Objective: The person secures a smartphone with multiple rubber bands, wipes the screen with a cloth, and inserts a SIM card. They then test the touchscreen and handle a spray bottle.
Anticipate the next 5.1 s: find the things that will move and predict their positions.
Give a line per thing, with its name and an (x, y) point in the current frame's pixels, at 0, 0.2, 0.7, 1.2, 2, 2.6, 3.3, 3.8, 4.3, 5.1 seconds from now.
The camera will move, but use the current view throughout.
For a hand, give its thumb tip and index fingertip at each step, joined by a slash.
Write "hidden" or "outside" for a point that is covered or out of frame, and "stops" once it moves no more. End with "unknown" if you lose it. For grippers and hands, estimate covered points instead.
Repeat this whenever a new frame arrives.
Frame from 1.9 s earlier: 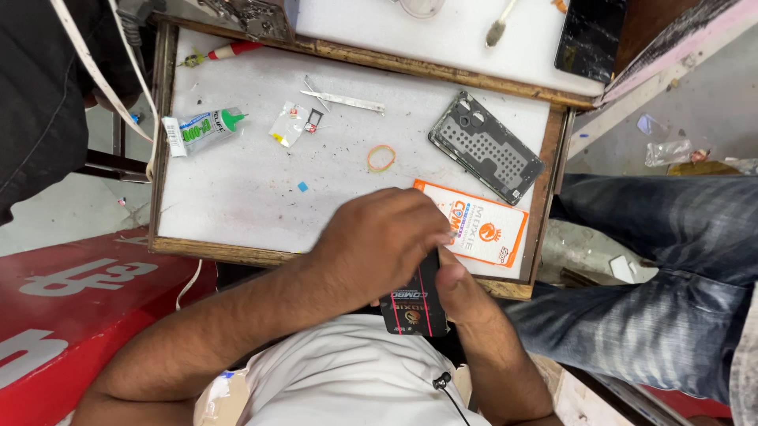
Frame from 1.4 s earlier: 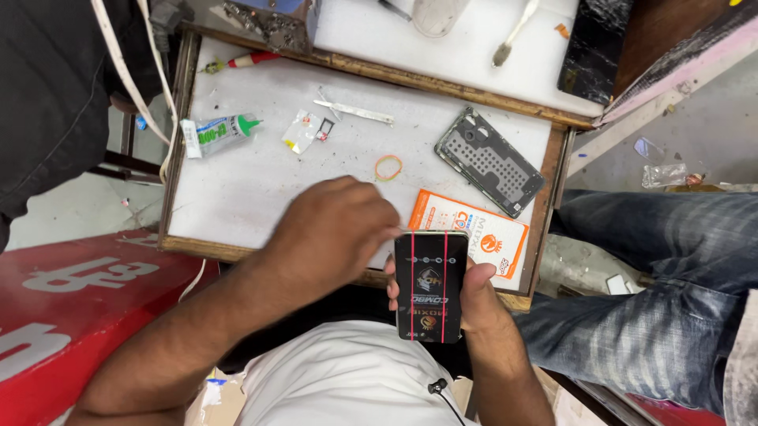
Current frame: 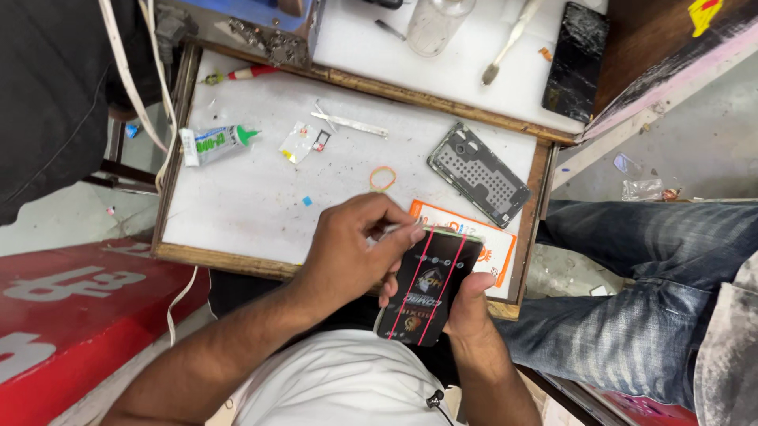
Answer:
smartphone with printed screen film: (428, 285) (431, 284) (426, 288) (438, 283) (456, 252) (459, 249) (452, 247) (460, 246) (438, 261) (426, 267)
small grey cloth: (409, 226) (411, 225) (388, 249) (424, 226) (414, 272) (439, 230) (419, 234) (404, 283) (432, 229) (448, 211)
left hand: (416, 233)/(410, 237) (418, 231)/(412, 236) (392, 242)/(385, 234) (402, 241)/(412, 229) (416, 276)/(409, 273) (428, 247)/(419, 245) (418, 245)/(411, 241) (403, 289)/(399, 284) (427, 236)/(427, 224) (440, 217)/(438, 205)
right hand: (494, 284)/(397, 267) (496, 289)/(403, 261) (493, 271)/(397, 249) (485, 235)/(427, 228) (503, 220)/(466, 208) (513, 212)/(474, 200) (506, 219)/(471, 194) (520, 226)/(490, 200) (489, 241)/(452, 216) (476, 243)/(443, 217)

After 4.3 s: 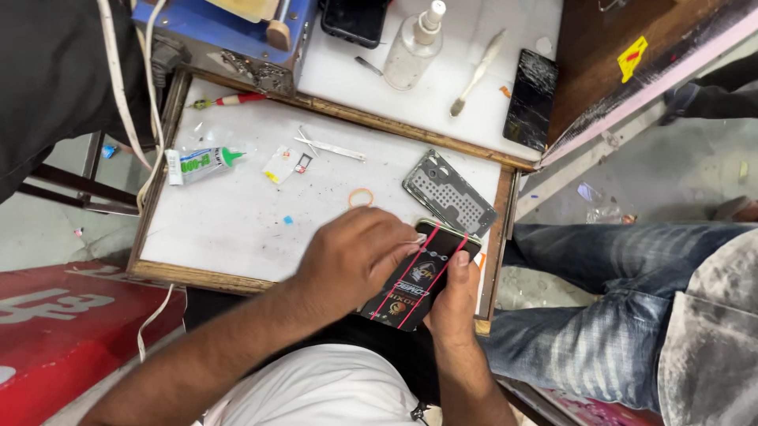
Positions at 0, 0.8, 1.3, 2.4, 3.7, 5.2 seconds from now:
smartphone with printed screen film: (422, 275) (410, 280) (437, 263) (461, 235) (391, 294) (405, 247)
small grey cloth: (418, 239) (432, 223) hidden (406, 275) (408, 229) (424, 236)
left hand: (413, 246)/(414, 234) (425, 229)/(423, 217) (420, 239)/(414, 237) (405, 276)/(402, 268) (416, 238)/(408, 229) (425, 239)/(413, 229)
right hand: (468, 254)/(434, 233) (456, 256)/(425, 234) (489, 231)/(456, 210) (516, 219)/(486, 197) (406, 262)/(386, 257) (419, 251)/(421, 235)

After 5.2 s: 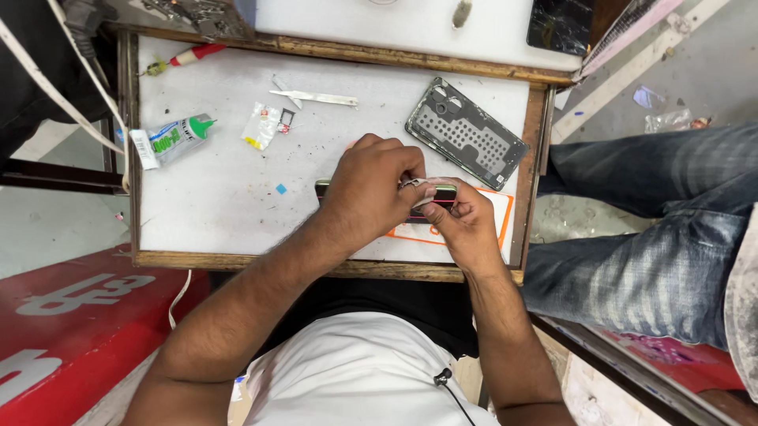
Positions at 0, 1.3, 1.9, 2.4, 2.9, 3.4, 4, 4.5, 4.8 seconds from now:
smartphone with printed screen film: (409, 202) (386, 203) (396, 200) (392, 198) stops
small grey cloth: (423, 189) (245, 169) (358, 192) (334, 183) (317, 182) (332, 194) (313, 194) (312, 191) (312, 187)
left hand: (425, 193)/(410, 183) (280, 175)/(258, 168) (345, 191)/(351, 185) (324, 193)/(331, 182) (326, 183)/(319, 175) (334, 185)/(323, 185) (318, 191)/(314, 178) (312, 189)/(303, 180) (308, 190)/(302, 179)

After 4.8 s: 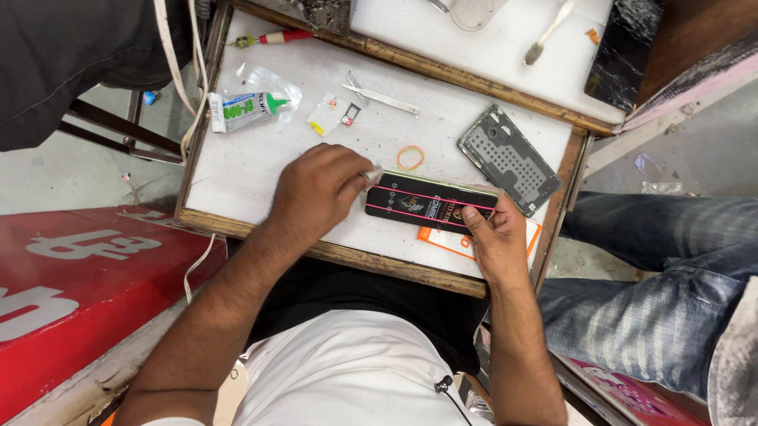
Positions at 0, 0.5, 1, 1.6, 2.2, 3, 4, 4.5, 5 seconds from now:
smartphone with printed screen film: (431, 204) (447, 211) (471, 210) (467, 212) (435, 214) (410, 215) (413, 224) (432, 230) (420, 240)
small grey cloth: (372, 178) (453, 192) (498, 195) (477, 198) (448, 187) (453, 182) (404, 174) (405, 185) (419, 195)
left hand: (367, 180)/(364, 169) (440, 195)/(446, 184) (496, 197)/(494, 181) (457, 203)/(468, 193) (442, 190)/(441, 179) (437, 170)/(443, 161) (409, 205)/(404, 197) (406, 198)/(405, 172) (437, 192)/(415, 202)
right hand: (466, 208)/(466, 189) (461, 210)/(462, 192) (458, 222)/(464, 202) (438, 204)/(444, 183) (425, 204)/(433, 192) (397, 202)/(405, 191) (414, 243)/(420, 231) (441, 254)/(439, 241) (436, 261)/(440, 240)

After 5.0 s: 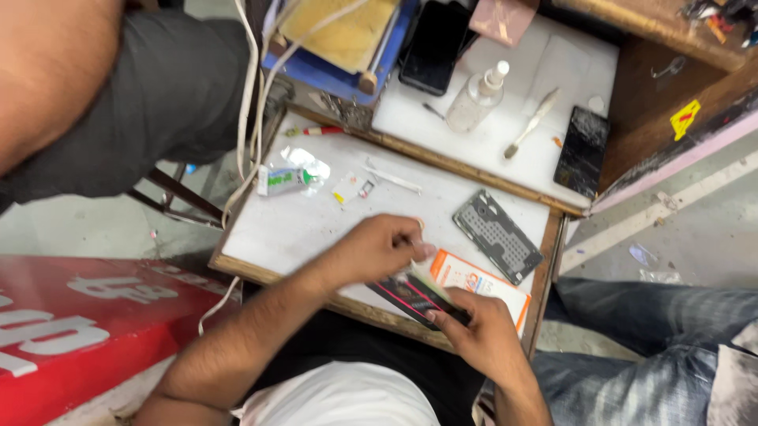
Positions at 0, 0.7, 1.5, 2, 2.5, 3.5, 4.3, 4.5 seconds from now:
smartphone with printed screen film: (417, 296) (399, 325) (346, 260) (385, 269) (382, 288) (395, 255) (403, 289) (405, 299)
small grey cloth: (419, 252) (381, 116) stops
pink rubber band: (414, 219) (414, 219) (410, 215) (414, 235) (418, 258) (426, 243) (415, 263) (418, 267)
left hand: (435, 251)/(415, 259) (364, 348)/(379, 310) (345, 254)/(350, 235) (382, 253)/(398, 237) (394, 283)/(403, 252) (395, 253)/(396, 228) (403, 277)/(407, 252) (405, 280)/(414, 259)
right hand: (431, 316)/(435, 297) (426, 321)/(422, 284) (419, 227)/(421, 223) (413, 245)/(412, 240) (448, 310)/(439, 287) (560, 288)/(537, 290) (441, 273)/(441, 262) (448, 275)/(458, 246)

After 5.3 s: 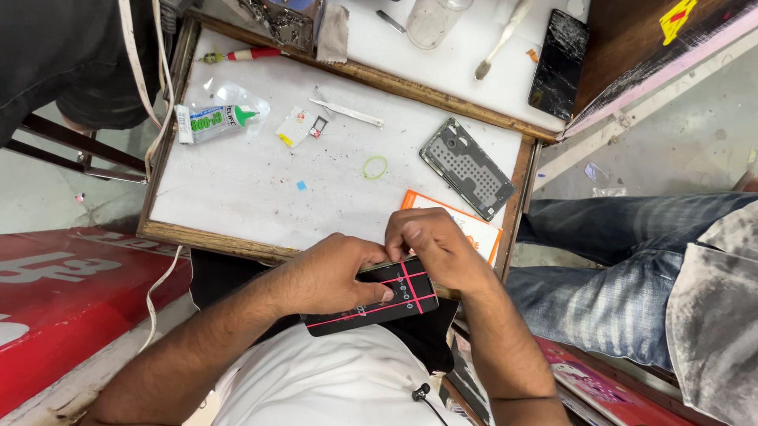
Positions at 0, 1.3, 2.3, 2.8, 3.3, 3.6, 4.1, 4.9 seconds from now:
smartphone with printed screen film: (372, 296) (360, 259) (389, 208) (413, 220) (383, 224) (384, 234) (398, 250) (390, 237)
pink rubber band: (411, 288) (375, 217) (415, 201) (437, 221) (399, 194) (395, 191) (415, 209) (424, 206)
green rubber band: (374, 167) hidden hidden (419, 222) (388, 216) (387, 217) (401, 234) (404, 224)
left hand: (386, 299)/(380, 280) (354, 257)/(376, 223) (375, 236)/(378, 209) (387, 234)/(397, 221) (381, 234)/(380, 207) (381, 236)/(386, 220) (397, 247)/(404, 233) (371, 260)/(373, 221)
right hand: (414, 225)/(397, 254) (389, 233)/(385, 229) (403, 297)/(402, 265) (512, 231)/(445, 210) (418, 223)/(422, 215) (424, 232)/(430, 220) (449, 227)/(462, 198) (431, 229)/(442, 199)

